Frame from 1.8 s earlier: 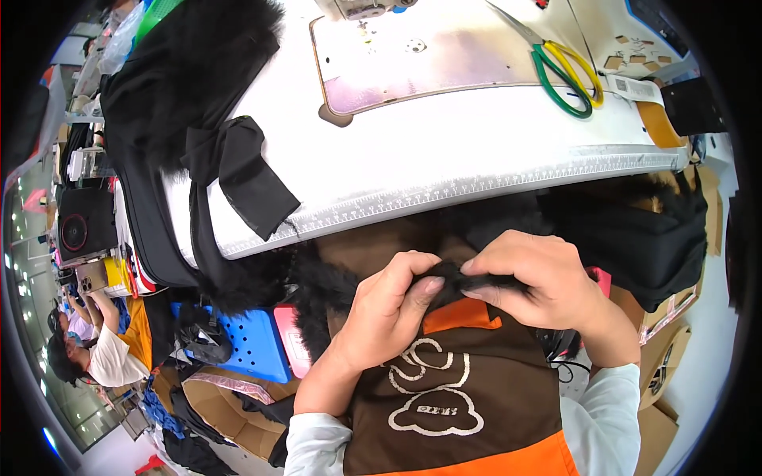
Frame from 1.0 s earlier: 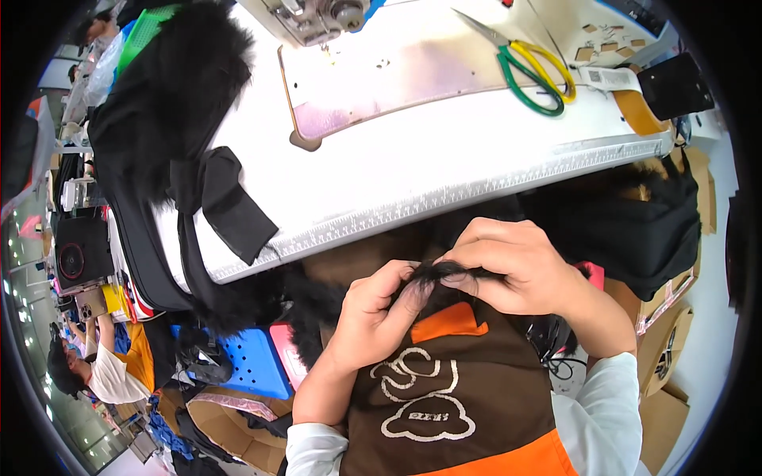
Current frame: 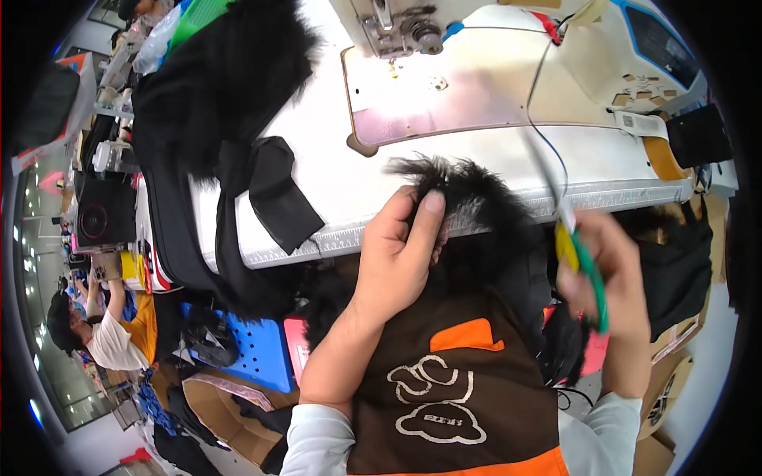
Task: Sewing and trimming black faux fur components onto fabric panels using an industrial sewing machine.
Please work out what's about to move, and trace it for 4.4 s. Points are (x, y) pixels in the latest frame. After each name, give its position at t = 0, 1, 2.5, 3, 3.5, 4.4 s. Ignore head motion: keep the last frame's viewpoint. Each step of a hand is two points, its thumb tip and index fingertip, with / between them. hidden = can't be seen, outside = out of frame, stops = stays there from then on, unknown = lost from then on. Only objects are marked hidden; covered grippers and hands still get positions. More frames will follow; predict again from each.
green and yellow scissors: (571, 238) (502, 315) (602, 228) (663, 293) (647, 326) (594, 142)
black faux fur strip: (464, 193) (454, 226) (475, 218) (452, 245) (481, 269) (522, 238)
black faux fur strip: (464, 193) (454, 226) (475, 218) (452, 245) (481, 269) (522, 238)
left hand: (436, 198)/(442, 215) (406, 230)/(432, 200) (433, 185)/(451, 175) (428, 180)/(449, 177) (472, 189)/(488, 203) (527, 197)/(545, 195)
right hand: (558, 279)/(562, 213) (495, 349)/(481, 298) (572, 258)/(576, 212) (637, 310)/(652, 278) (632, 330)/(644, 312) (597, 165)/(598, 131)

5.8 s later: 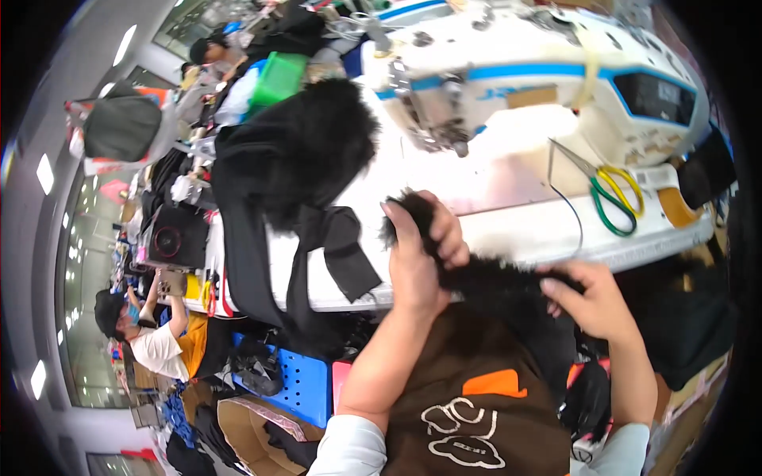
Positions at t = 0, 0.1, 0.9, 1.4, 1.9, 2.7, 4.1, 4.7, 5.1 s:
black faux fur strip: (482, 274) (465, 288) (441, 257) (446, 277) (413, 257) (382, 234) (484, 207) (445, 248) (445, 266)
black faux fur strip: (482, 274) (471, 284) (460, 241) (474, 256) (436, 235) (396, 218) (370, 341) stops
left hand: (377, 203)/(430, 201) (358, 217)/(421, 215) (426, 234)/(458, 197) (434, 247)/(469, 210) (355, 168)/(386, 150) (267, 130)/(277, 128) (331, 223)/(309, 205) (432, 227)/(448, 244) (401, 210)/(414, 208)
right hand: (549, 285)/(541, 274) (536, 307)/(526, 296) (475, 262)/(468, 237) (462, 254)/(456, 242) (404, 222)/(398, 186) (423, 270)/(426, 293) (562, 213)/(560, 195) (485, 308)/(472, 289) (496, 254)/(477, 240)

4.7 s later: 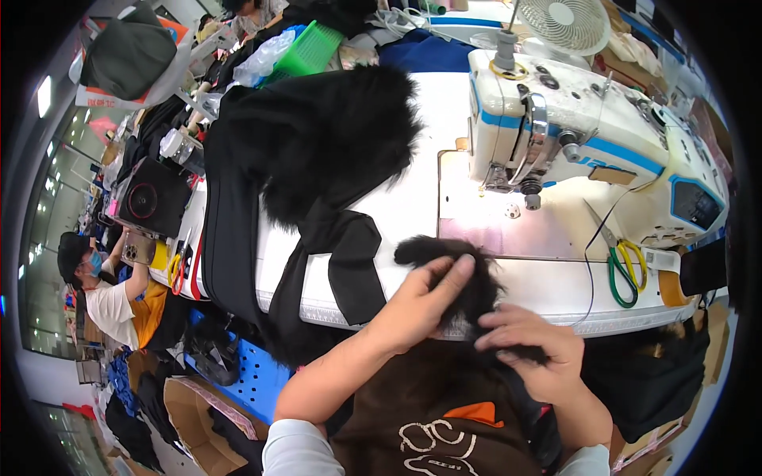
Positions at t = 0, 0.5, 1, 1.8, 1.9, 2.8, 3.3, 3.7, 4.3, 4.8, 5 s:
black faux fur strip: (474, 286) (463, 301) (481, 277) (490, 274) (492, 278) (483, 279) (480, 285) (485, 277) (480, 282) (480, 275) (475, 274)
left hand: (466, 261)/(470, 279) (431, 233)/(441, 232) (450, 256)/(474, 235) (449, 253)/(464, 233) (452, 250)/(467, 231) (459, 243)/(465, 230) (463, 237)/(465, 227) (456, 248)/(471, 231) (470, 239)/(470, 229) (467, 225)/(465, 216) (464, 221)/(459, 215)
right hand: (502, 354)/(499, 336) (515, 300)/(499, 281) (515, 251)/(497, 226) (501, 237)/(499, 228) (500, 237)/(499, 229) (500, 240)/(501, 232) (501, 251)/(505, 238) (503, 248)/(499, 236) (491, 238)/(493, 227) (505, 231)/(501, 221) (506, 240)/(499, 230)

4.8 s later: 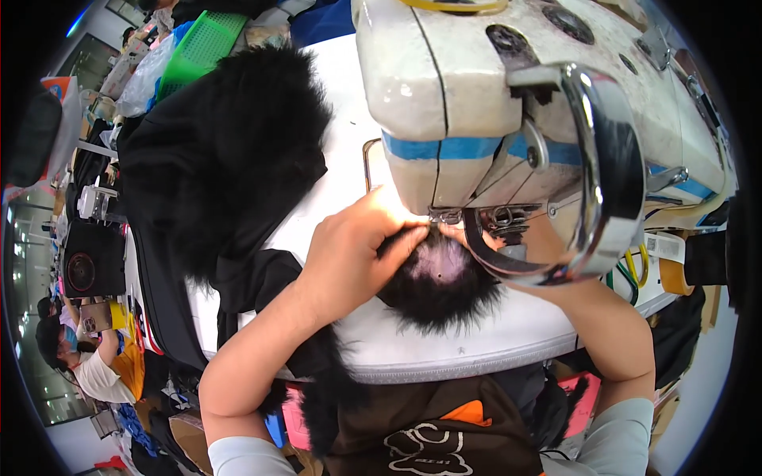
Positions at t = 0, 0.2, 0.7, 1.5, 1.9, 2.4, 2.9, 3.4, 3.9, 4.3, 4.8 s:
black faux fur strip: (441, 300) (436, 295) (431, 288) (436, 284) (437, 281) (435, 278) (441, 310) (441, 310) (440, 308) (440, 305) (432, 289)
left hand: (415, 240)/(411, 228) (411, 235)/(404, 227) (412, 227)/(407, 213) (409, 225)/(394, 221) (409, 220)/(389, 221) (406, 222)/(390, 222) (417, 265)/(426, 244) (414, 256)/(420, 238) (417, 249)/(419, 237) (413, 246)/(410, 234) (407, 230)/(391, 226)
right hand: (468, 233)/(461, 221) (471, 240)/(461, 228) (470, 246)/(458, 220) (481, 239)/(472, 226) (476, 231)/(470, 225) (458, 223)/(465, 223) (473, 265)/(477, 250) (467, 245)/(463, 238) (479, 259)/(460, 247) (478, 247)/(468, 234) (473, 254)/(464, 237)

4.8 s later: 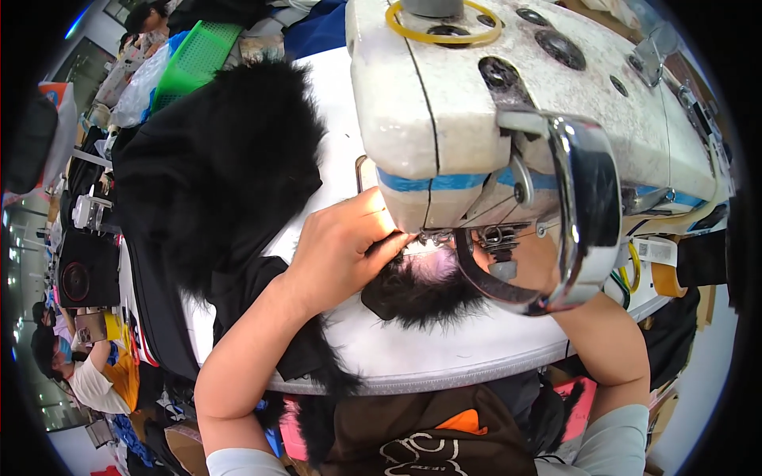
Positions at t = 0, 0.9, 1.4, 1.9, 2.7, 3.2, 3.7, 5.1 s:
black faux fur strip: (426, 300) (425, 292) (430, 340) (425, 352) (604, 354) (455, 415) (537, 386) (563, 222)
black faux fur strip: (326, 369) (326, 369) (326, 369) (326, 369) (385, 387) (358, 372) (378, 367) (372, 346)
left hand: (401, 243)/(385, 238) (398, 229)/(384, 230) (415, 317)/(404, 299) (419, 294)/(417, 275) (358, 337)/(416, 333) (299, 350)/(353, 343) (248, 288)/(271, 282) (366, 274)/(370, 252)
right hand: (466, 265)/(458, 248) (472, 251)/(467, 232) (471, 288)/(467, 271) (455, 301)/(447, 270) (613, 355)/(588, 287) (412, 428)/(400, 397) (556, 399)/(523, 332) (487, 324)/(490, 279)

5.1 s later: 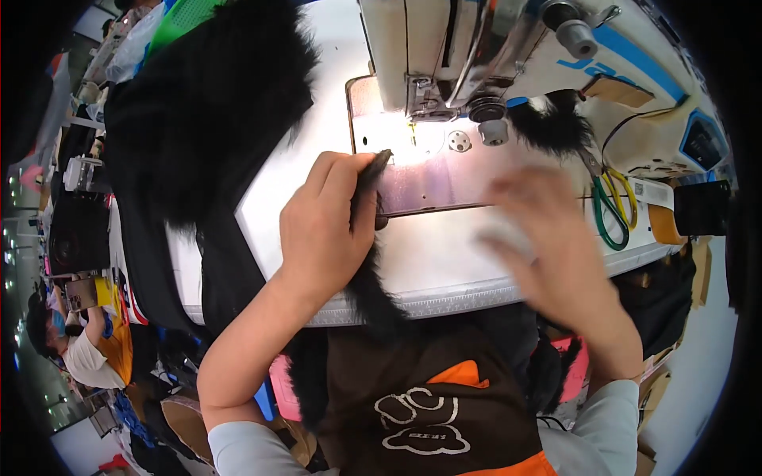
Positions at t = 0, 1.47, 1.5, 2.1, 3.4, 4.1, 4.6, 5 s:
black faux fur strip: (369, 268) (366, 246) (365, 245) (416, 274) (435, 248) (434, 245) (436, 250) (439, 232)
left hand: (364, 192)/(369, 166) (261, 155)/(272, 154) (255, 160)/(266, 158) (379, 207)/(382, 195) (394, 199)/(410, 174) (402, 191)/(413, 173) (402, 185)/(417, 166) (399, 174)/(407, 157)
right hand: (491, 244)/(492, 193) (452, 260)/(433, 220) (471, 250)/(455, 219) (476, 177)/(462, 163) (457, 186)/(445, 160) (447, 185)/(445, 153) (449, 187)/(456, 171) (459, 178)/(461, 167)

